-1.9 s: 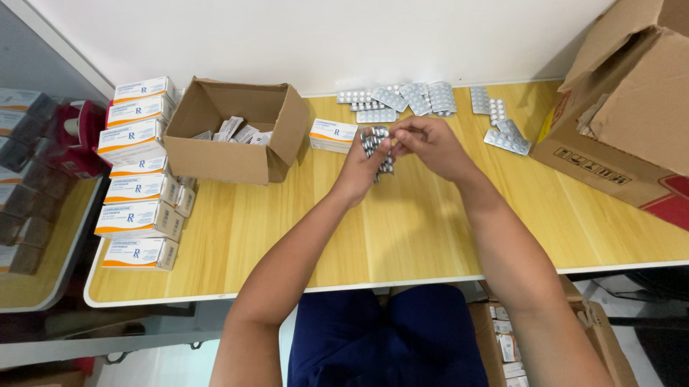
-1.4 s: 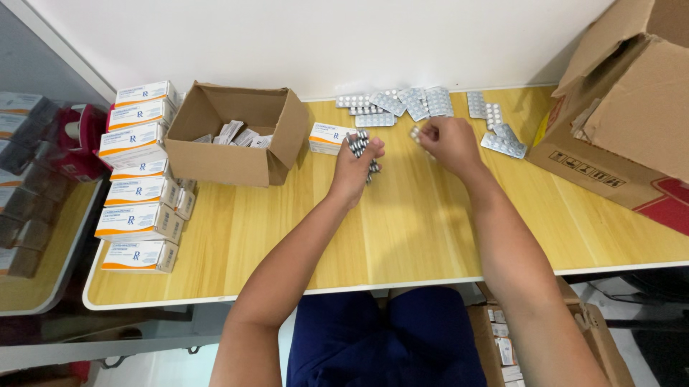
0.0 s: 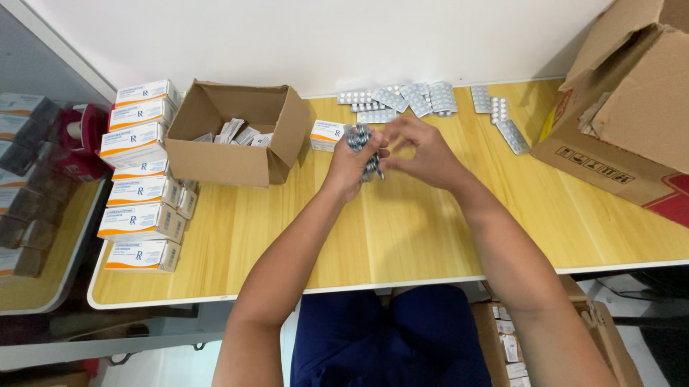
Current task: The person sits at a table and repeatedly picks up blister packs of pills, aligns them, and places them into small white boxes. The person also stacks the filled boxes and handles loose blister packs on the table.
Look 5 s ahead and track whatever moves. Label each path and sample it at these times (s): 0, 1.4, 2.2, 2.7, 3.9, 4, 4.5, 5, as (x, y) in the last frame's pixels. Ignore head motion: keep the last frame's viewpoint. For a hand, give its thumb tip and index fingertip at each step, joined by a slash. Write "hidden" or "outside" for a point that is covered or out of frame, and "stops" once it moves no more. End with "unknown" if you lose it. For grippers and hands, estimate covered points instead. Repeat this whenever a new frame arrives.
stack of silver blister packs: (366, 152) (385, 167) (366, 146) stops
left hand: (376, 135)/(374, 135) (397, 159)/(400, 155) (378, 136)/(372, 130) stops
right hand: (382, 168)/(381, 127) (377, 199)/(370, 117) (386, 149)/(382, 140) (382, 153)/(382, 141) (382, 153)/(380, 135) (379, 155)/(380, 136) (376, 160)/(380, 135) (375, 162)/(378, 134)

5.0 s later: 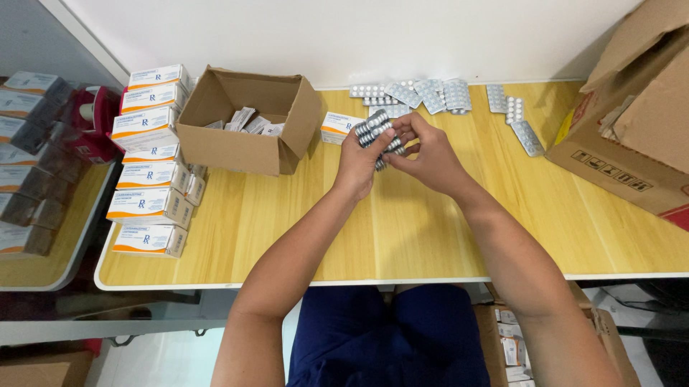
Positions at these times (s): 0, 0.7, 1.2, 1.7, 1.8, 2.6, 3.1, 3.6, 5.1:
right hand: (387, 158)/(391, 129) (382, 161)/(391, 130) (381, 161)/(390, 130) (375, 170)/(388, 131) (376, 170)/(387, 132) (374, 175)/(382, 130) (395, 141)/(388, 131) (395, 142)/(389, 128) (385, 154)/(388, 129)

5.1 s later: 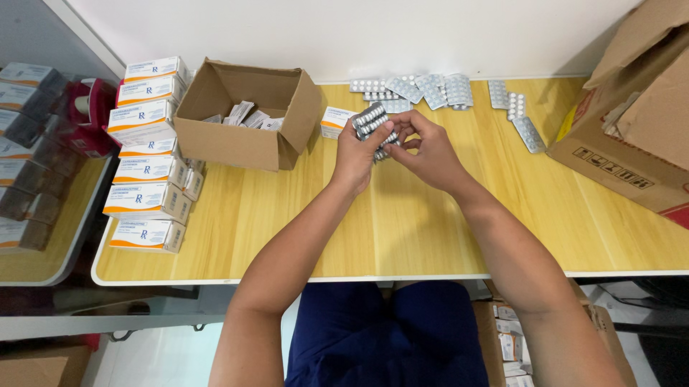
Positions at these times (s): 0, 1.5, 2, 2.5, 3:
stack of silver blister packs: (376, 130) (374, 136) (380, 141) (386, 151) (379, 138)
left hand: (388, 123)/(378, 117) (389, 124)/(381, 120) (391, 130)/(382, 120) (402, 143)/(404, 138) (391, 126)/(392, 124)
right hand: (386, 149)/(389, 124) (519, 129)/(522, 127) (396, 140)/(399, 139) (385, 184)/(379, 122) (378, 175)/(387, 107)

